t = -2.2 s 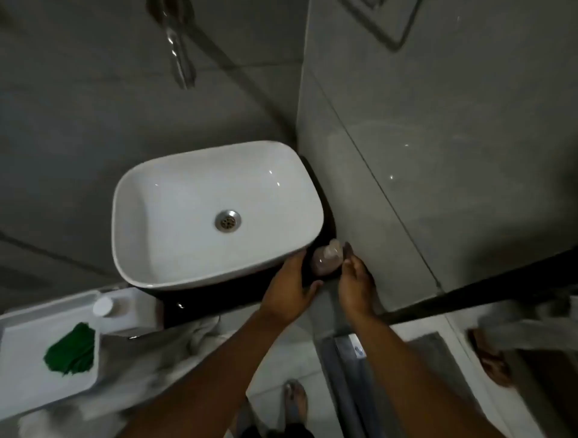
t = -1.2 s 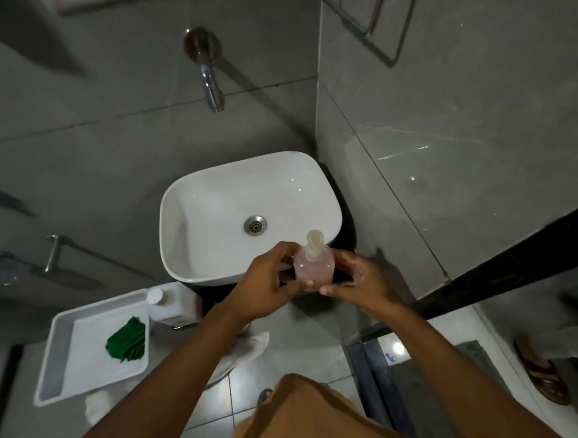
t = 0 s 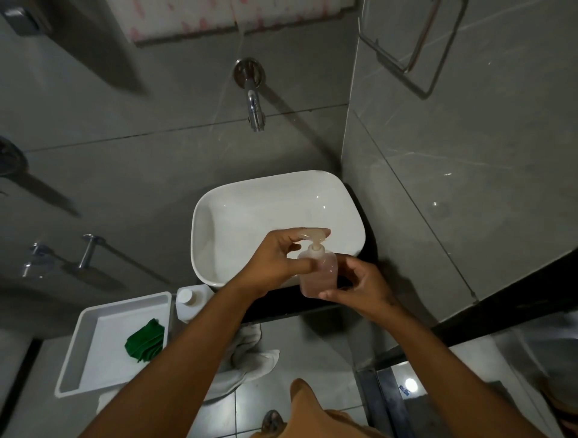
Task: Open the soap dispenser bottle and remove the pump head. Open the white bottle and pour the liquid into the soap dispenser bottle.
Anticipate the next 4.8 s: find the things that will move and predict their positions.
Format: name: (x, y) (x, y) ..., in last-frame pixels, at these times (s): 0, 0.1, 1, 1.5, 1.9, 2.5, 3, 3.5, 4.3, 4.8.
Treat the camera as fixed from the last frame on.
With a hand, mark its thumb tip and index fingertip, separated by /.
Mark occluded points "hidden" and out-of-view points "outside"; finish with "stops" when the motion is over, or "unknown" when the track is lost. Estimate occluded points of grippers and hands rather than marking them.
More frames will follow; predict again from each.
pink translucent soap dispenser bottle: (319, 275) (319, 275) (318, 281) (333, 280) (350, 287) (349, 292) (349, 292) (345, 291) (354, 279) (351, 281)
pump head with dip tube: (316, 245) (317, 244) (312, 252) (245, 231) (266, 310) stops
left hand: (324, 260)/(327, 242) (322, 258)/(323, 241) (321, 267)/(318, 247) (246, 228)/(235, 225) (270, 306)/(265, 306) (263, 300)/(268, 304) (262, 303)/(268, 311) (342, 313)/(338, 286) (351, 293)/(350, 276) (326, 322)/(310, 304)
right hand: (317, 292)/(322, 254) (317, 293)/(322, 255) (316, 300)/(321, 260) (332, 301)/(335, 265) (353, 311)/(353, 275) (352, 320)/(353, 278) (356, 319)/(355, 282) (353, 317)/(352, 282) (366, 295)/(366, 273) (342, 316)/(348, 305)

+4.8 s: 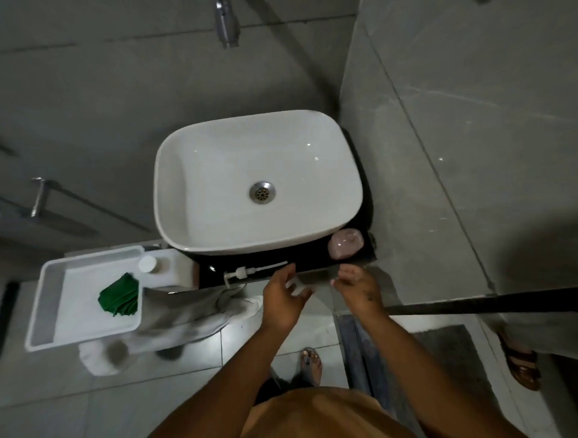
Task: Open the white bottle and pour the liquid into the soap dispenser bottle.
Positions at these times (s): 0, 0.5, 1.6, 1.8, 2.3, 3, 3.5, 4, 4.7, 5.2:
white rectangular plastic bottle: (168, 271) (168, 271) (150, 284) (151, 285) (151, 290) (161, 286) (146, 299) (107, 337) (149, 312) (213, 283)
small white screw cap: (147, 264) (147, 264) (144, 250) (136, 255) (133, 265) (137, 252) (184, 253) (192, 278) (194, 272) (194, 272)
left hand: (312, 289)/(296, 268) (172, 304)/(151, 270) (169, 296)/(139, 255) (169, 295)/(136, 257) (170, 299)/(136, 259) (174, 298)/(146, 259) (159, 317)/(129, 281) (116, 358)/(86, 317) (156, 342)/(139, 293) (222, 312)/(206, 269)
right hand: (330, 283)/(338, 270) (195, 278)/(201, 272) (129, 270)/(148, 244) (131, 287)/(125, 235) (145, 283)/(117, 264) (120, 278)/(138, 233) (173, 266)/(162, 245) (196, 283)/(199, 285) (313, 266)/(333, 262) (327, 251)/(358, 237)

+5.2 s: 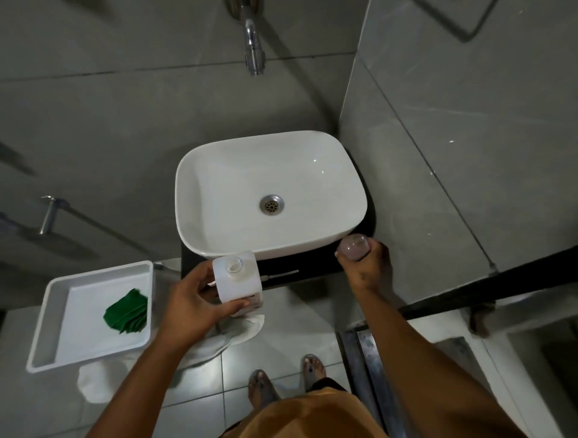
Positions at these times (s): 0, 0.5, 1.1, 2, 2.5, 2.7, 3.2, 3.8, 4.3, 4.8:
pink translucent soap dispenser bottle: (354, 247) (340, 247) (319, 234) (312, 223) (306, 226) (307, 228) (309, 232) (311, 233) stops
white rectangular plastic bottle: (238, 282) (227, 229) (222, 205) (212, 192) (206, 191) (205, 191) (203, 191) (200, 188) (196, 187) (194, 187)
left hand: (247, 309)/(231, 268) (239, 258)/(225, 207) (218, 234)/(230, 174) (217, 227)/(229, 168) (212, 226)/(224, 166) (211, 227)/(223, 167) (209, 227)/(222, 168) (207, 225)/(220, 168) (204, 225)/(218, 166) (200, 227)/(215, 169)
right hand: (336, 255)/(363, 242) (316, 271)/(338, 223) (293, 267)/(304, 212) (284, 258)/(296, 202) (282, 258)/(295, 203) (280, 259)/(293, 203) (281, 261)/(294, 204) (282, 260)/(297, 207) stops

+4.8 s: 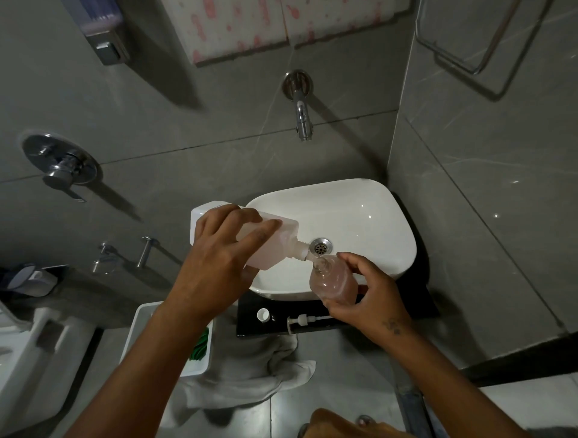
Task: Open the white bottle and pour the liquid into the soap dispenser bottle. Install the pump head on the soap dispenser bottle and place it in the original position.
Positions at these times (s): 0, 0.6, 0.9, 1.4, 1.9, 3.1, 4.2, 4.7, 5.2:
pink translucent soap dispenser bottle: (333, 281) (333, 284) (333, 284) (335, 283) (334, 277) (337, 298) (336, 297) (346, 293) (345, 289)
pump head with dip tube: (307, 320) (307, 320) (307, 320) (307, 320) (307, 320) (307, 320) (307, 320) (308, 319) (274, 283)
white rectangular plastic bottle: (250, 235) (250, 242) (251, 244) (256, 240) (268, 241) (189, 315) (217, 303) stops
left hand: (253, 267)/(267, 221) (251, 268)/(265, 222) (251, 268)/(265, 222) (252, 266)/(267, 221) (264, 272)/(273, 224) (225, 326)/(220, 295) (247, 349)/(222, 338) (300, 324)/(303, 320) (270, 295)/(268, 283)
right hand: (323, 304)/(336, 254) (324, 305)/(336, 258) (324, 306)/(336, 257) (324, 305)/(337, 256) (323, 300)/(335, 252) (334, 326)/(339, 281) (329, 322)/(339, 277) (338, 317)/(352, 270) (337, 311)/(350, 269)

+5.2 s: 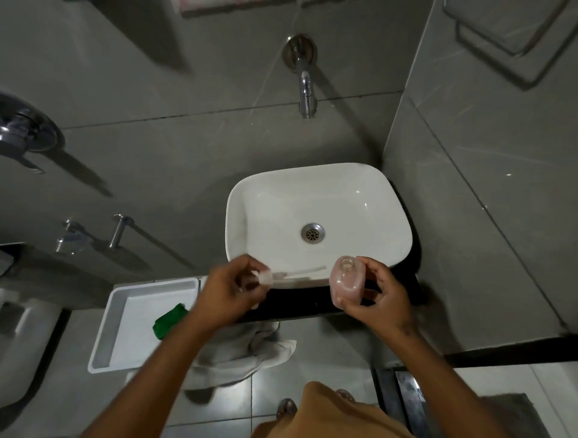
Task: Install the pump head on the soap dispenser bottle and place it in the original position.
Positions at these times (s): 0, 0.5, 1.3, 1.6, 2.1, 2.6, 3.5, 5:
pink translucent soap dispenser bottle: (348, 283) (338, 282) (328, 287) (338, 285) (338, 284) (340, 289) (340, 294) (400, 298)
pump head with dip tube: (273, 275) (305, 236) (328, 255) (334, 252) (337, 250) (338, 255) (341, 258) (406, 286)
left hand: (267, 287)/(265, 274) (298, 241)/(306, 227) (322, 268)/(338, 254) (338, 272)/(330, 228) (336, 265)/(340, 248) (345, 271)/(338, 246) (343, 272)/(340, 250) (400, 306)/(393, 286)
right hand: (338, 305)/(353, 262) (326, 302)/(342, 260) (313, 302)/(333, 261) (323, 301)/(341, 257) (323, 301)/(342, 258) (325, 303)/(343, 258) (325, 308)/(344, 261) (412, 305)/(410, 298)

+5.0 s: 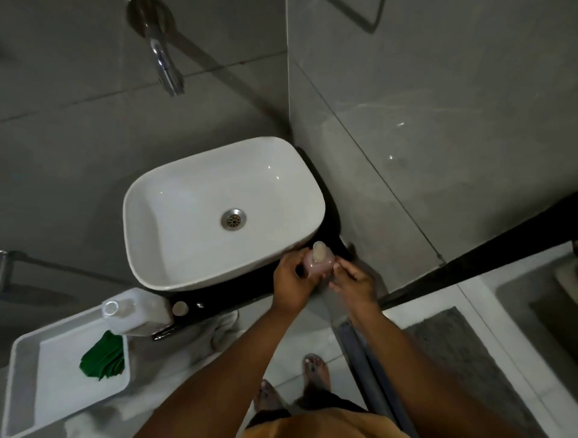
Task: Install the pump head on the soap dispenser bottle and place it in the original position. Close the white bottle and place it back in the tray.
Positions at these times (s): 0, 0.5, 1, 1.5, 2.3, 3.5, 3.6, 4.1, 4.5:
pink translucent soap dispenser bottle: (318, 265) (324, 251) (322, 250) (326, 249) (324, 251) (317, 256) stops
pump head with dip tube: (320, 252) (328, 240) (329, 238) (330, 239) (329, 239) (328, 240) (328, 240) (328, 240) hidden
white rectangular plastic bottle: (140, 313) (140, 313) (140, 313) (140, 313) (140, 313) (141, 308) (141, 309) (149, 313) (172, 288)
small white screw cap: (180, 309) (180, 309) (180, 309) (180, 309) (180, 309) (177, 307) (177, 308) (170, 298) (158, 272)
left hand: (322, 271)/(312, 253) (325, 261)/(315, 239) (322, 263)/(312, 242) (324, 264)/(314, 242) (320, 263)/(313, 245) (142, 331)/(117, 296) (143, 330)/(118, 298) (149, 337)/(122, 303) (169, 313)/(146, 275)
right hand: (334, 267)/(333, 259) (336, 254)/(335, 245) (321, 250)/(333, 231) (327, 255)/(336, 230) (340, 252)/(339, 245) (176, 316)/(185, 302) (177, 316)/(184, 305) (182, 309)/(182, 292) (174, 281)/(166, 269)

